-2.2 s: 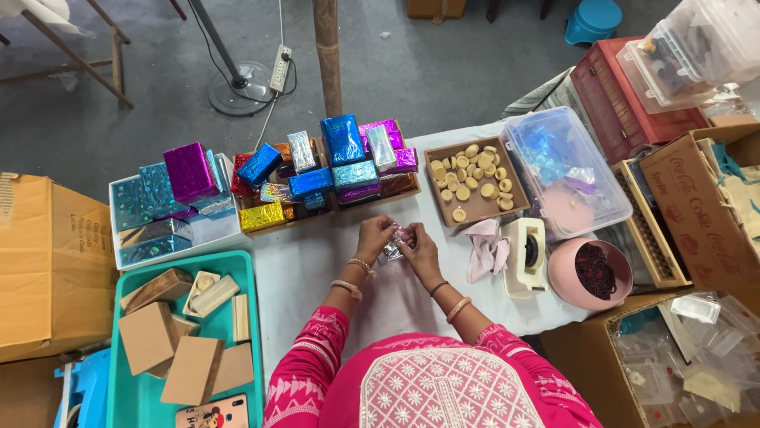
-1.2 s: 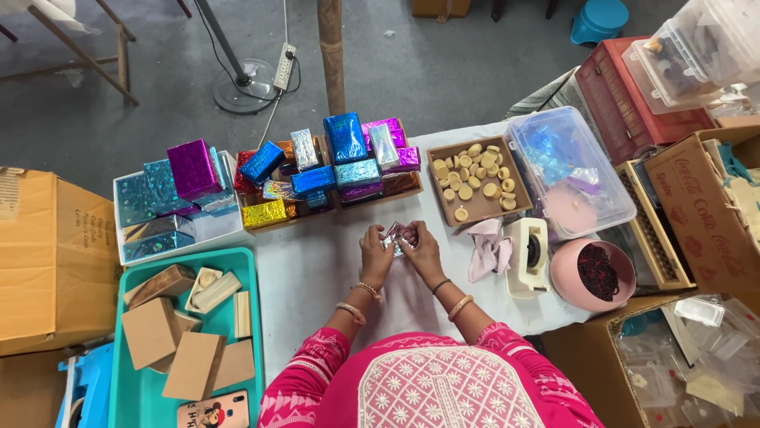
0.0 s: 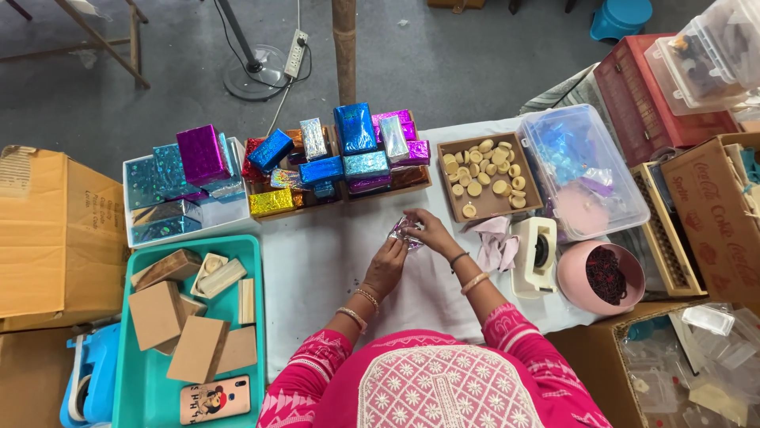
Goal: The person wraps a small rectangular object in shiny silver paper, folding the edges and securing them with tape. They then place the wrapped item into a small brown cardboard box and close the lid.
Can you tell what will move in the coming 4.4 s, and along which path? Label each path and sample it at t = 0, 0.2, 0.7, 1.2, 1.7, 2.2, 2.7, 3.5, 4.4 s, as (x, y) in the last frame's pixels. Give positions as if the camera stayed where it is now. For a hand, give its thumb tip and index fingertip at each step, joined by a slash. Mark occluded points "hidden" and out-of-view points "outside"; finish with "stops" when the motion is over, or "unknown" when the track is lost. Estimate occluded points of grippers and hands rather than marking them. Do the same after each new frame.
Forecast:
right hand: (405, 227)/(407, 208) (403, 232)/(408, 228) (406, 230)/(406, 223) (412, 232)/(418, 222) (412, 235)/(410, 219) (404, 230)/(402, 226) (414, 239)/(407, 233) (417, 241)/(411, 234) (415, 238)/(412, 227)

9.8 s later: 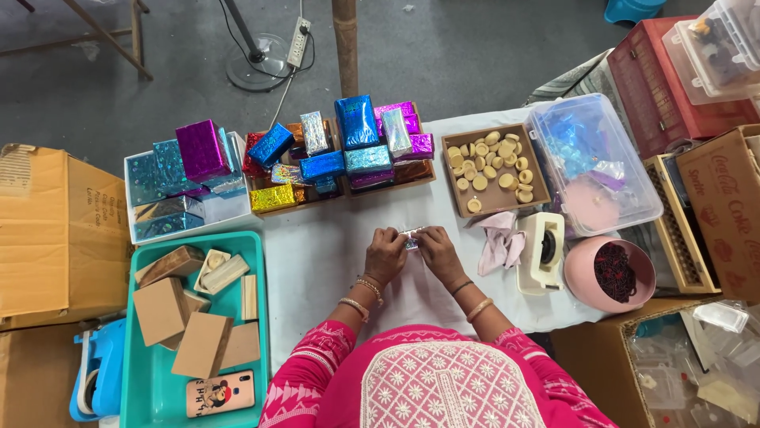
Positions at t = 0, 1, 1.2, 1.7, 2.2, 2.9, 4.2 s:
left hand: (404, 246)/(405, 239) (399, 250)/(402, 234) (408, 251)/(414, 224) (400, 249)/(412, 229) stops
right hand: (420, 244)/(415, 234) (420, 247)/(414, 231) (420, 248)/(415, 229) (422, 251)/(416, 232) (440, 269)/(433, 246) (569, 282)/(568, 276) (546, 277)/(549, 277)

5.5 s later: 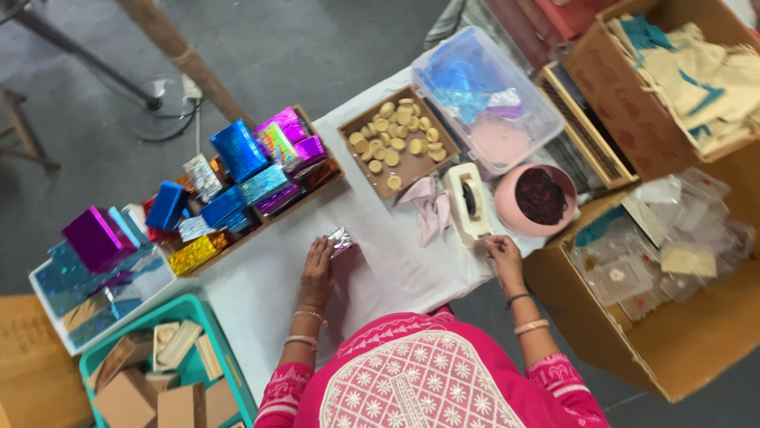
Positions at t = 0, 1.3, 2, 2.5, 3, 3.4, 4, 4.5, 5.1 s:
piece of clear tape: hidden (489, 245) (489, 244) (470, 258) (341, 241) hidden hidden hidden hidden
left hand: (328, 258)/(332, 239) (333, 262)/(334, 244) (331, 261)/(333, 243) (330, 262)/(332, 242) (329, 262)/(332, 244) (330, 262)/(331, 243) (330, 262)/(330, 245) (330, 262)/(329, 244) (337, 262)/(316, 243)
right hand: (485, 241)/(487, 240) (491, 245)/(494, 246) (490, 244)/(496, 247) (469, 261)/(472, 259) (343, 243)/(349, 241) (336, 243)/(344, 240) (341, 248)/(349, 234) (342, 245)/(353, 233) (354, 232)/(354, 237)

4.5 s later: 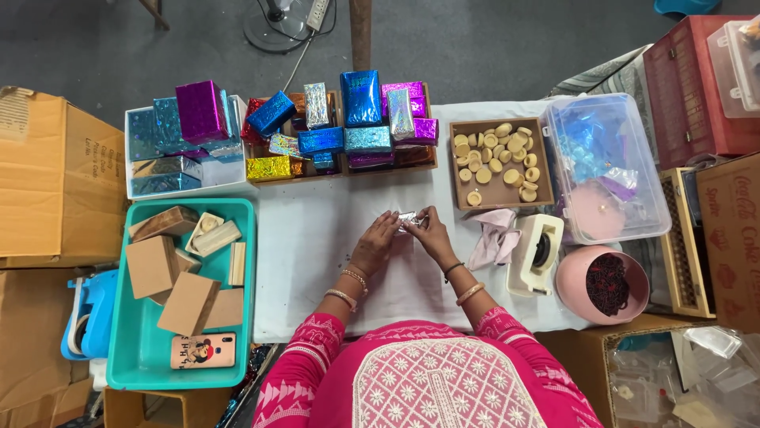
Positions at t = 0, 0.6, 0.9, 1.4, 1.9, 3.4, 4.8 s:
small box in shiny silver wrapping paper: (410, 221) (403, 231) (402, 243) (380, 256) (309, 248) (225, 176) (225, 176)
small brown box with hinged lid: (189, 303) (189, 303) (189, 303) (189, 303) (189, 303) (189, 303) (212, 273)
left hand: (390, 235)/(399, 219) (397, 238)/(388, 211) (393, 238)/(374, 232) (373, 268)/(364, 252) (304, 264)/(294, 250) (199, 187)/(194, 188) (240, 283)/(189, 277)
right hand: (406, 224)/(420, 219) (425, 218)/(417, 223) (423, 229)/(417, 229) (428, 238)/(431, 233) (428, 247)/(429, 240) (432, 245)/(436, 235) (433, 238)/(436, 229)

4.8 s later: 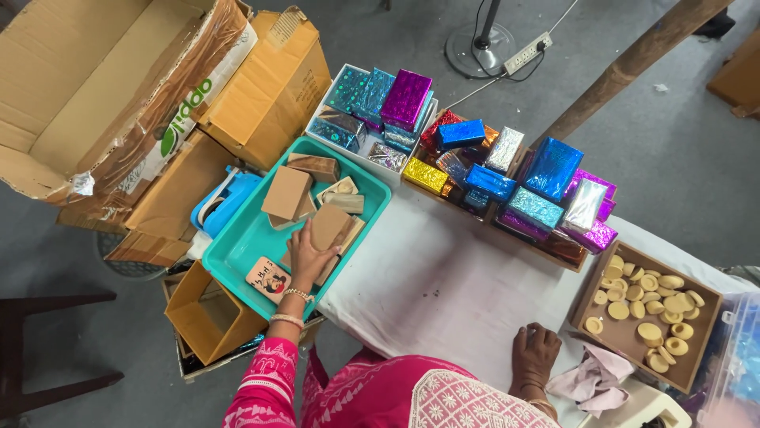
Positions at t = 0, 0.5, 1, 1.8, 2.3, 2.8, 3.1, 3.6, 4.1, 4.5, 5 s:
small brown box with hinged lid: (328, 228) (427, 290) (469, 329) (476, 341) (490, 320) (478, 318) (484, 317) (486, 320) (485, 311) (485, 321) (475, 307)
pale pink cloth: (594, 380) (594, 380) (594, 380) (594, 380) (580, 364) (483, 306) (499, 317) (510, 322) (519, 321) (502, 317) (510, 324)
left hand: (339, 249)/(308, 218) (425, 311)/(414, 270) (463, 343)/(461, 311) (459, 333)/(462, 320) (465, 336)/(480, 286) (462, 332)/(473, 284) (463, 336)/(469, 294) (468, 312)/(470, 302) (470, 306)/(474, 303) (469, 305)/(470, 311) (461, 298)/(467, 304)
right hand: (522, 330)/(530, 324) (528, 335)/(535, 329) (485, 339)/(497, 323) (502, 346)/(518, 331) (587, 368)/(591, 355) (468, 322)/(479, 301) (512, 307)/(510, 306) (515, 319)/(516, 314) (479, 324)/(491, 310) (492, 328)/(502, 315) (472, 318)/(474, 299)

